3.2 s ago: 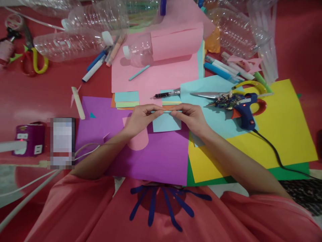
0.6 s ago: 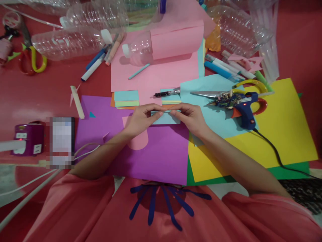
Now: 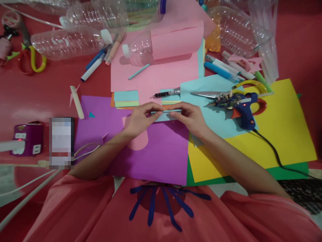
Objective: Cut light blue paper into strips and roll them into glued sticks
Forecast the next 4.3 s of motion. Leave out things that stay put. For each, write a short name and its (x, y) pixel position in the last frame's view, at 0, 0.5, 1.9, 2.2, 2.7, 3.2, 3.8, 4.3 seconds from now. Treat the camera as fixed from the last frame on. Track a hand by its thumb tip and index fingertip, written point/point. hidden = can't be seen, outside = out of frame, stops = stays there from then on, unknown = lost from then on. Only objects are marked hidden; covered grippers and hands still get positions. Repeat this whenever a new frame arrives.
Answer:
light blue paper piece: (165, 116) (167, 117) (172, 118) (170, 117) (167, 119) (166, 113) (163, 110) (163, 111)
dark blue hot glue gun: (242, 105) (242, 105) (242, 105) (242, 105) (242, 105) (242, 105) (244, 105) (261, 102)
left hand: (163, 112)/(164, 112) (166, 114)/(165, 109) (168, 133)/(173, 102) (168, 137)/(174, 103) (170, 115)/(160, 117) (169, 114)/(161, 116) (166, 110)/(157, 112) (167, 112)/(158, 113)
right hand: (168, 113)/(166, 112) (167, 114)/(166, 106) (163, 120)/(173, 122) (162, 119)/(171, 124) (160, 123)/(170, 129) (160, 122)/(167, 127) (233, 116)/(246, 117) (237, 116)/(236, 110)

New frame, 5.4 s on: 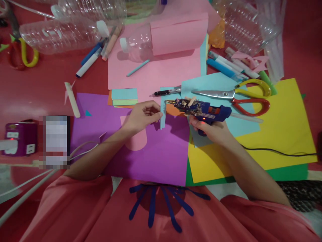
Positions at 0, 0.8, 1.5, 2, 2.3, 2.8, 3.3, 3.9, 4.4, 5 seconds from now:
light blue paper piece: (163, 114) (162, 111) (159, 107) (157, 106) (156, 105) (157, 104) (158, 105) (160, 108) (164, 112) (167, 116)
dark blue hot glue gun: (204, 113) (200, 116) (197, 119) (196, 121) (196, 121) (225, 108) (239, 103) stops
left hand: (164, 116)/(158, 115) (165, 113)/(157, 112) (162, 109)/(153, 108) (161, 105)/(151, 106) (159, 105)/(151, 106) (159, 104)/(150, 104) (159, 105)/(150, 107) (161, 107)/(154, 108) (167, 113)/(157, 112) (166, 118)/(162, 118)
right hand: (187, 120)/(194, 123) (188, 124)/(193, 126) (188, 129)/(193, 130) (190, 131)/(191, 132) (190, 131)/(187, 132) (212, 109)/(213, 115) (237, 91)/(231, 115) (166, 124)/(171, 109) (169, 118)/(173, 119) (172, 118)/(178, 119)

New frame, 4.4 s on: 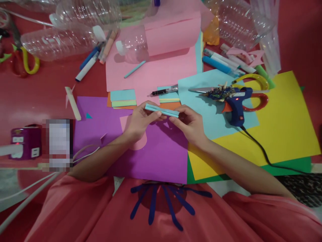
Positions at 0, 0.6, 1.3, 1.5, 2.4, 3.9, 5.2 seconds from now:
light blue paper piece: (162, 111) (165, 115) (167, 117) (167, 117) (169, 115) (166, 117) (166, 117)
left hand: (165, 112)/(155, 112) (164, 117)/(160, 117) (163, 119)/(164, 118) (163, 119)/(164, 119) (166, 116)/(159, 116) (164, 118)/(164, 119) (167, 117)/(160, 117)

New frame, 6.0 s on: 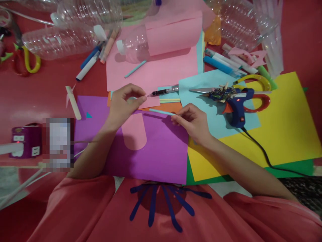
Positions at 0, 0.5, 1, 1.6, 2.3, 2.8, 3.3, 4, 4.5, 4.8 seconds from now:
light blue paper piece: (164, 113) (163, 117) hidden hidden hidden hidden (183, 114) (217, 123) (169, 102) (169, 102)
large rounded pink paper cutout: (148, 93) (148, 95) (168, 113) (169, 110) (169, 107) (165, 104) (148, 100) (148, 99) (139, 94) (138, 94)
left hand: (147, 96)/(143, 96) (150, 106)/(149, 93) (158, 119)/(165, 119) (162, 110)/(157, 110) (158, 115)/(163, 114) (159, 111)/(157, 115) (155, 103)/(157, 117) (154, 100)/(156, 116) (146, 96)/(149, 110) (144, 95)/(150, 107)
right hand: (170, 116)/(176, 119) (173, 117)/(169, 118) (173, 127)/(161, 123) (180, 111)/(176, 113) (182, 108)/(185, 109) (174, 115)/(177, 126) (192, 113)/(193, 116) (223, 124)/(220, 123) (188, 120)/(178, 104) (216, 109)/(211, 110)

